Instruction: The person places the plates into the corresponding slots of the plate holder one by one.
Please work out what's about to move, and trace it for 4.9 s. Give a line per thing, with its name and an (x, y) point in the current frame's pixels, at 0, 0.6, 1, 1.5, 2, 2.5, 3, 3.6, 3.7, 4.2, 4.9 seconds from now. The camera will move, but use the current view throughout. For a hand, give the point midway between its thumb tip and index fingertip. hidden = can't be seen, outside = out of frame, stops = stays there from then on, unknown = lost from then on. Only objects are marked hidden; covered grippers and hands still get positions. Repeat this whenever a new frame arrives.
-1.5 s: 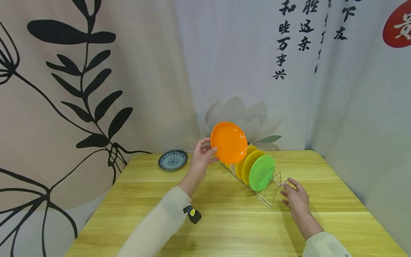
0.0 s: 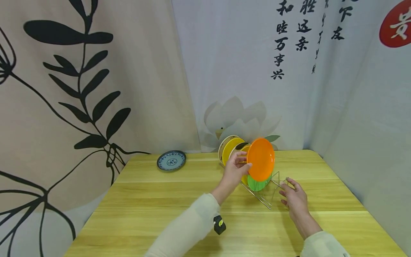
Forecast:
orange plate: (261, 160) (265, 166) (271, 178) (273, 180) (273, 179) (270, 177) stops
left hand: (246, 159) (252, 166) (250, 171) (252, 174) (258, 187) (257, 185) (251, 183) (231, 171) (223, 167) (196, 161) (166, 164)

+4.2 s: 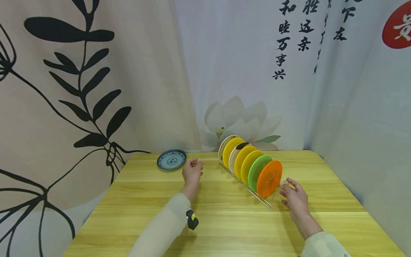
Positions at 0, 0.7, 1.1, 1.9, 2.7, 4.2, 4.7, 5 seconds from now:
blue patterned plate: (171, 160) (171, 160) (171, 159) (172, 159) (174, 162) (201, 156) (221, 151) (240, 152)
left hand: (196, 160) (166, 163) (161, 167) (165, 168) (161, 172) (182, 158) (202, 152) (221, 152)

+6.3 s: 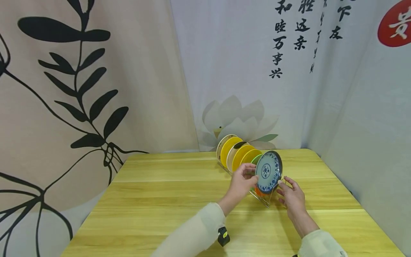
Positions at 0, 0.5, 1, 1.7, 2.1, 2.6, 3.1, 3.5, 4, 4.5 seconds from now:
orange plate: (259, 193) (259, 193) (259, 193) (259, 193) (259, 193) (259, 193) (259, 193) (261, 172) (254, 169) (250, 169)
blue patterned plate: (268, 172) (270, 175) (279, 184) (279, 183) (276, 182) (275, 183) (275, 183) (272, 184) (260, 185) hidden
wire plate rack with plates: (248, 162) (248, 162) (248, 162) (248, 162) (248, 162) (248, 162) (247, 171) (245, 171) (246, 167) hidden
left hand: (254, 172) (257, 176) (256, 182) (262, 190) (262, 189) (256, 187) (251, 180) (252, 182) (239, 178) unknown
right hand: (278, 179) (278, 179) (280, 180) (280, 180) (279, 179) (281, 179) (282, 174) (279, 177) (268, 183) unknown

